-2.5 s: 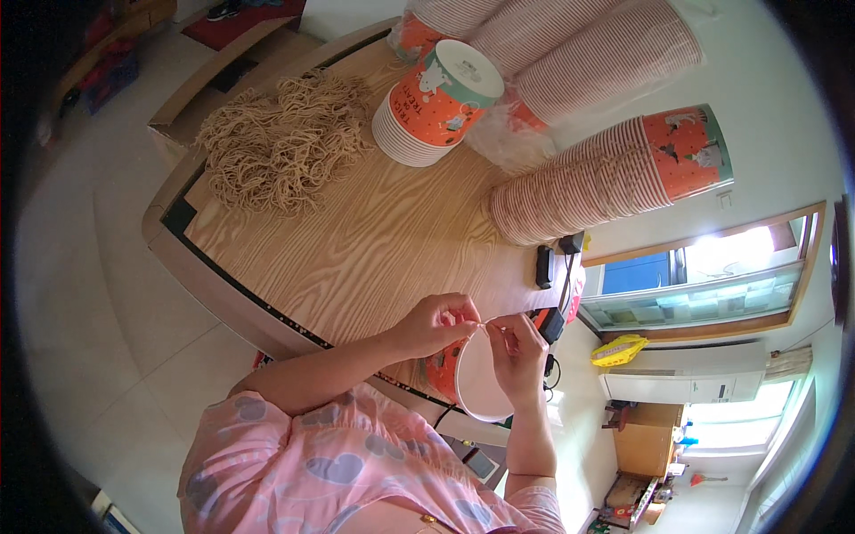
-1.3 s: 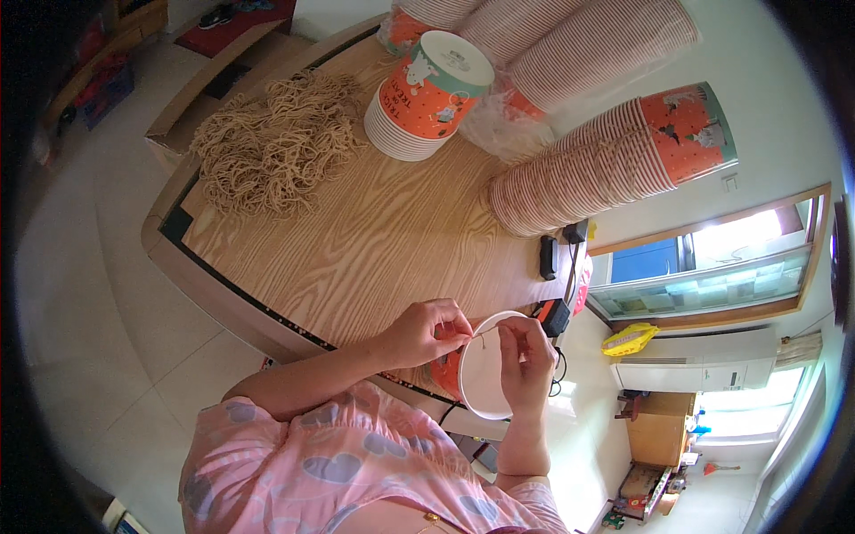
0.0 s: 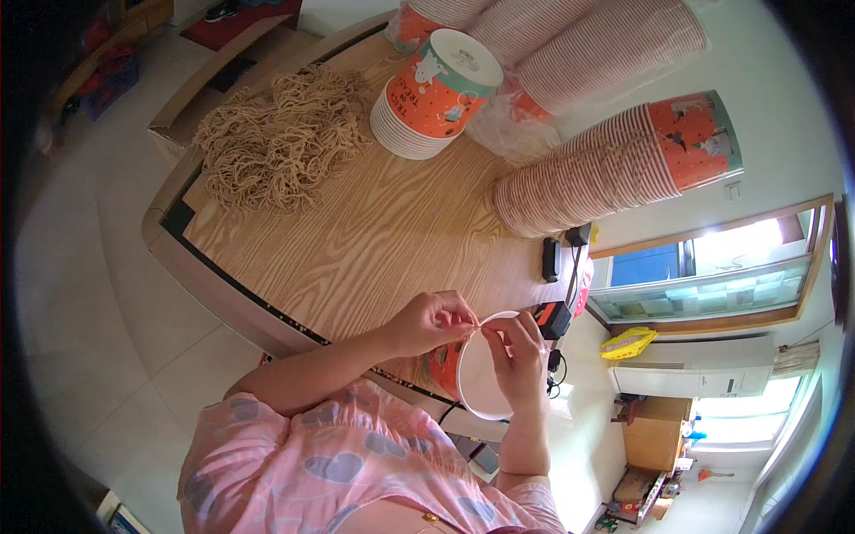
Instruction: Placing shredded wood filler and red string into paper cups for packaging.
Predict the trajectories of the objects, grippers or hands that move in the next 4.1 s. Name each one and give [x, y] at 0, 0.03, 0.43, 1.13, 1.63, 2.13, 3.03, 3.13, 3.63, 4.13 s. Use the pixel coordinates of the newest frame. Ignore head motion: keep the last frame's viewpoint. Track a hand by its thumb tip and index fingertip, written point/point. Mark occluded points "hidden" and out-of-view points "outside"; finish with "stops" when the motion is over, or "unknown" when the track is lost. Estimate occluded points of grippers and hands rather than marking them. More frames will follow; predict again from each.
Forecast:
tan twine string: [480, 326] [479, 326] [474, 337] [488, 330] [494, 326] [488, 325] [494, 310] [491, 312] stops
left hand: [471, 328]/[472, 326] [469, 329]/[471, 327] [455, 336]/[461, 333] [472, 337]/[478, 328] [474, 330]/[480, 325] [476, 330]/[478, 325] [476, 323]/[477, 321] [474, 323]/[474, 322] [482, 327]/[481, 324] [480, 327]/[483, 322]
right hand: [488, 333]/[493, 328] [488, 333]/[493, 328] [489, 340]/[493, 338] [507, 333]/[505, 327] [512, 327]/[509, 323] [502, 327]/[499, 325] [517, 304]/[519, 302] [513, 307]/[515, 305] [500, 304]/[501, 301] [509, 298]/[506, 297]

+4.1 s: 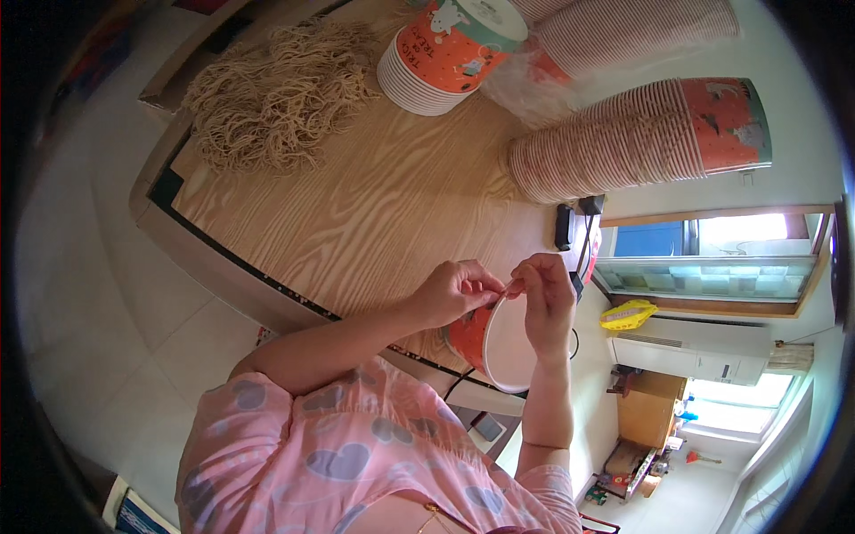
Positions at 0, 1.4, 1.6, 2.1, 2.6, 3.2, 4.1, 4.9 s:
orange paper bucket: [494, 339] [556, 313] [606, 292] [823, 175] [756, 123] [740, 127] stops
tan twine string: [508, 290] [550, 300] [580, 279] hidden hidden hidden hidden hidden
left hand: [495, 297]/[498, 292] [484, 276]/[524, 262] [482, 264]/[510, 227] [446, 229]/[444, 208] [447, 228]/[441, 218] [447, 229]/[442, 222] [444, 226]/[438, 223] [224, 352]/[225, 367]
right hand: [528, 269]/[525, 268] [594, 312]/[600, 293] [631, 316]/[646, 289] [819, 215]/[832, 206] [780, 167]/[789, 151] [765, 170]/[771, 153] [708, 193]/[730, 176] [485, 233]/[492, 216]

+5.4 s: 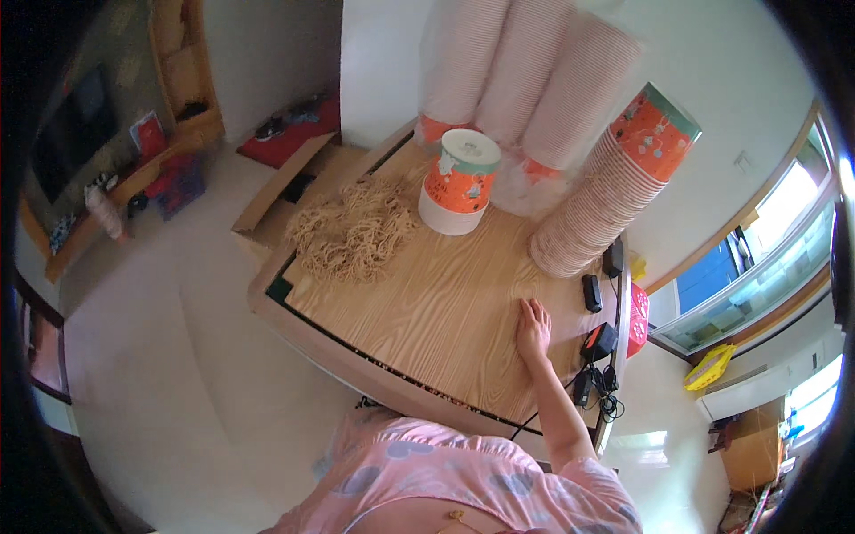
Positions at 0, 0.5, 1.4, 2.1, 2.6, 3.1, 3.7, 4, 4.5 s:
orange paper bucket: [464, 171] [464, 171] [465, 167] [503, 275] [512, 297] stops
tan twine string: hidden hidden hidden hidden [381, 203] [433, 298] [385, 306] [384, 261] [459, 350]
left hand: [341, 455]/[335, 459] [384, 316]/[386, 319] [420, 176]/[417, 181] [378, 217]/[376, 216] [377, 191]/[376, 190] [432, 298]/[430, 298] [379, 302]/[380, 300] [379, 262]/[381, 257] [444, 345]/[451, 341]
right hand: [523, 315]/[525, 302] [506, 257]/[503, 251] [494, 191]/[494, 200] [527, 316]/[527, 308] [539, 351]/[541, 337] [485, 361]/[483, 340] [486, 366]/[476, 367] [506, 375]/[497, 373] [524, 366]/[517, 366]

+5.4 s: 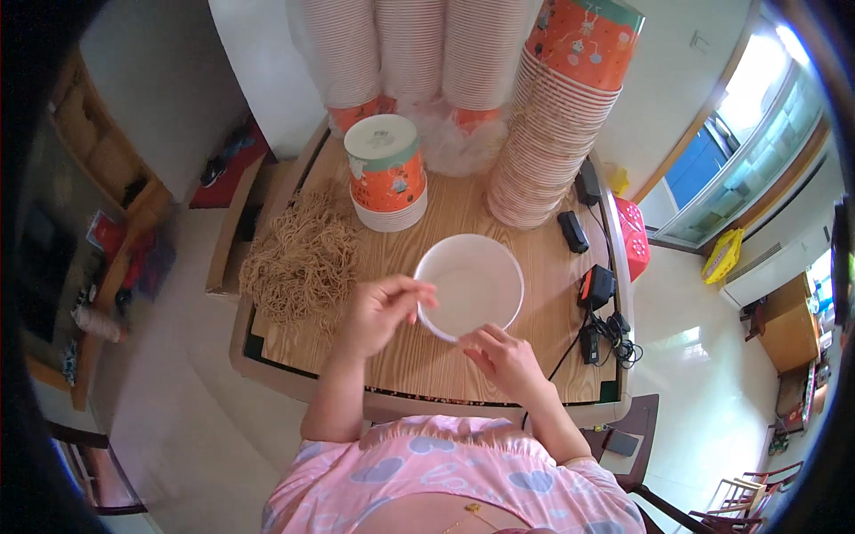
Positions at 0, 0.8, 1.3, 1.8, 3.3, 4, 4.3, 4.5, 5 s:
orange paper bucket: [469, 287] [462, 320] [474, 327] [474, 327] [474, 327] [474, 327] [474, 327] [471, 326] [477, 351]
tan twine string: [434, 294] [468, 295] [497, 313] [516, 308] [504, 313] stops
left hand: [418, 294]/[424, 284] [459, 305]/[465, 299] [479, 319]/[488, 313] [504, 309]/[509, 302] [497, 318]/[491, 316] [497, 317]/[493, 314] [498, 315]/[496, 310] [498, 305]/[502, 289] [488, 305]/[484, 295]
right hand: [473, 351]/[471, 340] [491, 372]/[489, 357] [508, 324]/[511, 310] [514, 318]/[518, 314] stops

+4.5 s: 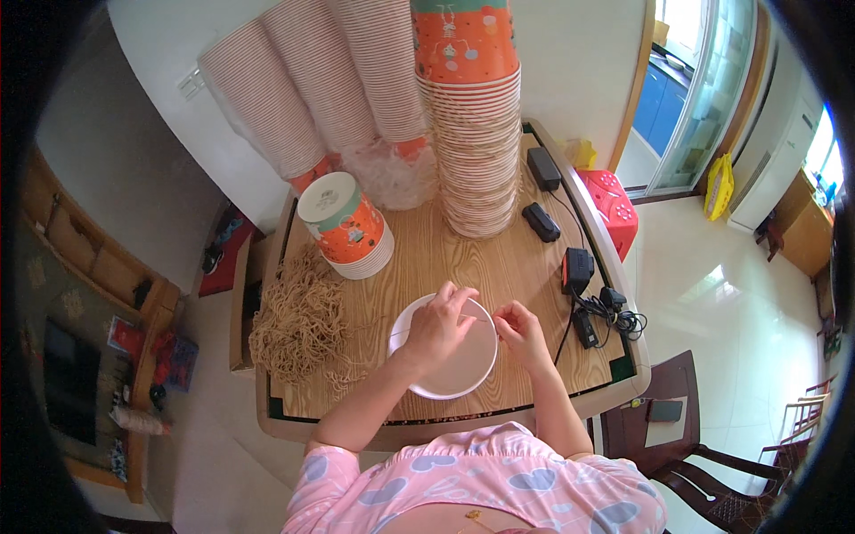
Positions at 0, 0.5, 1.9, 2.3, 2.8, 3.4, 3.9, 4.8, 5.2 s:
orange paper bucket: [442, 346] [455, 368] stops
tan twine string: [484, 319] [480, 320] [483, 331] [478, 323] [479, 338] [476, 334] [483, 329] stops
left hand: [472, 318]/[472, 303] [463, 321]/[457, 312] [473, 336]/[474, 331] [473, 320]/[476, 318] [473, 340]/[474, 332] [475, 335]/[472, 331] [479, 333]/[478, 332] [472, 334]/[469, 331] [470, 333]/[468, 328]
right hand: [494, 320]/[493, 321] [498, 320]/[493, 319] [483, 342]/[488, 332] [473, 343]/[477, 325] [484, 344]/[484, 340] [482, 342]/[483, 334] [486, 338]/[486, 332] [494, 324]/[493, 322] [493, 325]/[492, 322]

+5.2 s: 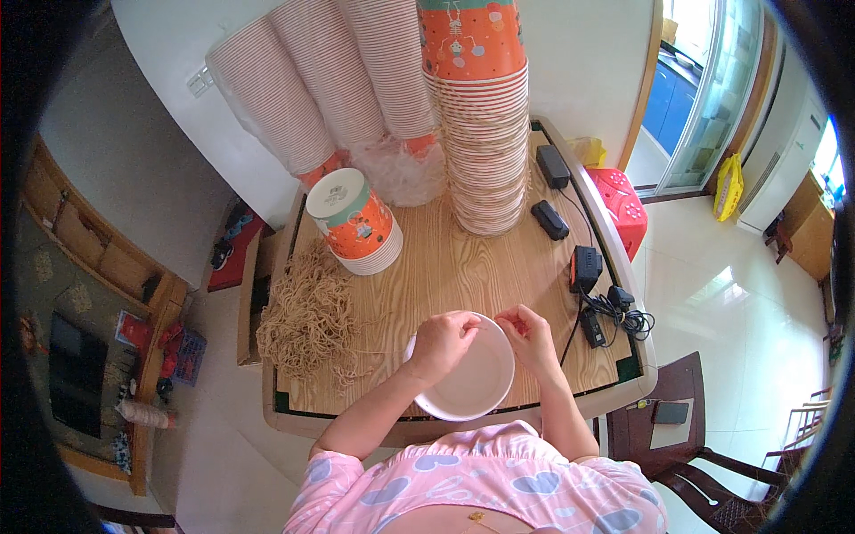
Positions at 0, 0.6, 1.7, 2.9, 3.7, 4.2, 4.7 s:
orange paper bucket: [460, 366] [459, 367] [459, 366] [459, 366] [461, 361] [460, 375] [486, 386]
right hand: [501, 322]/[499, 319] [498, 324]/[497, 321] [499, 324]/[497, 323] [495, 320]/[490, 324] [497, 308]/[494, 313] [490, 294]/[492, 295] [479, 318]/[483, 314]

